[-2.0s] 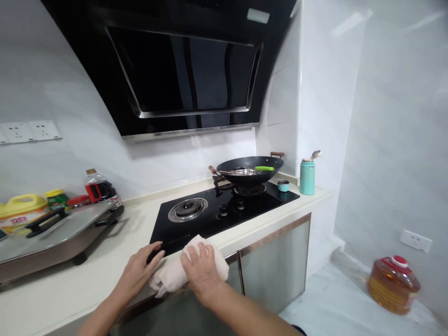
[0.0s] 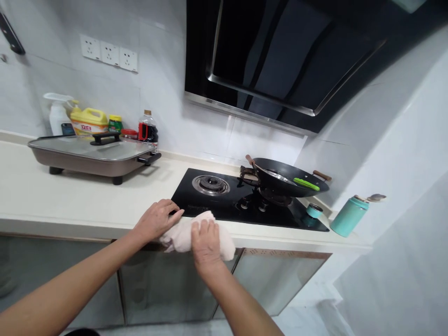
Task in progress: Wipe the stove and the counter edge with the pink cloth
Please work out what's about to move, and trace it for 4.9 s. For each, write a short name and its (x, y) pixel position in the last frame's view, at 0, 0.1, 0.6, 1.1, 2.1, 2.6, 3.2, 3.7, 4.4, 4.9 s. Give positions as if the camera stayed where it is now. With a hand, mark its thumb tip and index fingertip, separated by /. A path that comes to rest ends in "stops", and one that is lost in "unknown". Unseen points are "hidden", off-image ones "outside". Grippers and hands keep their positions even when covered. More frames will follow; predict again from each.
pink cloth: (197, 236) (188, 234) (245, 241) (303, 243) (194, 239) (204, 241) (227, 243) (113, 240) (40, 235) (169, 236)
left hand: (182, 210)/(180, 213) (181, 209)/(179, 213) (181, 211)/(179, 213) (183, 212)/(180, 214) (213, 259)/(214, 227) (225, 245)/(228, 231) (242, 246)/(247, 238) (122, 250)/(133, 226) (53, 244)/(68, 221) (181, 239)/(189, 228)
right hand: (198, 231)/(192, 221) (186, 231)/(182, 222) (250, 243)/(244, 233) (300, 248)/(304, 233) (191, 248)/(187, 227) (266, 218)/(264, 219) (266, 224)/(263, 222) (265, 226)/(263, 224) (264, 224)/(263, 223) (264, 223)/(263, 221)

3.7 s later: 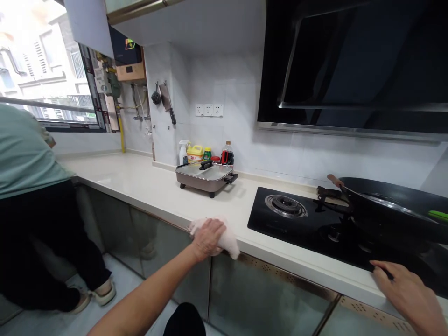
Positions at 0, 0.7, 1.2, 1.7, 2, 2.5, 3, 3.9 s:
pink cloth: (214, 236) (183, 222) (253, 245) (320, 275) (274, 257) (185, 224) (171, 217) (298, 261)
left hand: (219, 246)/(226, 229) (187, 229)/(193, 216) (263, 252)/(270, 243) (340, 284)/(343, 274) (284, 264)/(293, 258) (188, 231)/(197, 218) (176, 224)/(184, 212) (317, 268)/(320, 261)

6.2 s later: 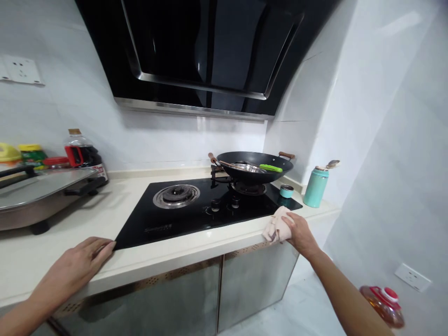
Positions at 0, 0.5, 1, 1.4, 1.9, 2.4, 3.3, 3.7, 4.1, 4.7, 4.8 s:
pink cloth: (279, 226) (281, 225) (203, 253) (204, 262) (272, 213) (254, 208) (224, 198) (226, 201) (223, 199) (208, 199) (205, 205)
right hand: (281, 233)/(282, 217) (285, 232)/(284, 218) (213, 261)/(202, 240) (215, 260)/(207, 242) (269, 205)/(272, 198) unknown

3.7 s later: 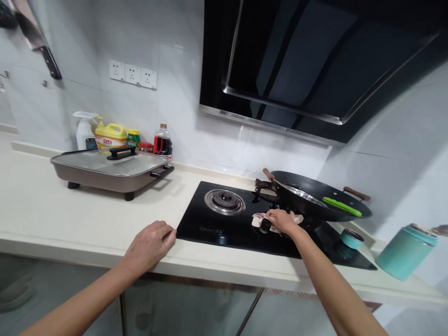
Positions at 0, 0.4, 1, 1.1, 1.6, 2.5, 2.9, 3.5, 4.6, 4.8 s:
pink cloth: (274, 221) (270, 217) (253, 211) (251, 217) (255, 251) (280, 245) (280, 254) (328, 267) (211, 229) (185, 236)
left hand: (174, 230)/(172, 237) (174, 232)/(173, 238) (173, 231)/(172, 238) (173, 231)/(172, 238) (171, 230)/(170, 236) (172, 230)/(170, 237) (169, 228)/(168, 237) (170, 229)/(169, 237) (169, 227)/(172, 229) (165, 223)/(168, 219)
right hand: (269, 216)/(269, 218) (266, 214)/(267, 214) (249, 209)/(248, 205) (244, 212)/(247, 211) (252, 244)/(248, 237) (274, 225)/(274, 227) (275, 233)/(271, 233) (320, 244)/(314, 239) (203, 213)/(204, 212) (172, 220)/(173, 218)

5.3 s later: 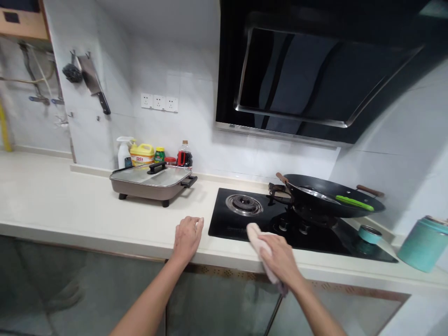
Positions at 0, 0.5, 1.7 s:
pink cloth: (265, 256) (274, 256) (256, 243)
left hand: (200, 221)/(201, 223) (200, 220)/(201, 224) (251, 234)/(248, 219)
right hand: (263, 250)/(257, 238) (269, 248)/(275, 242) (321, 237)/(320, 236)

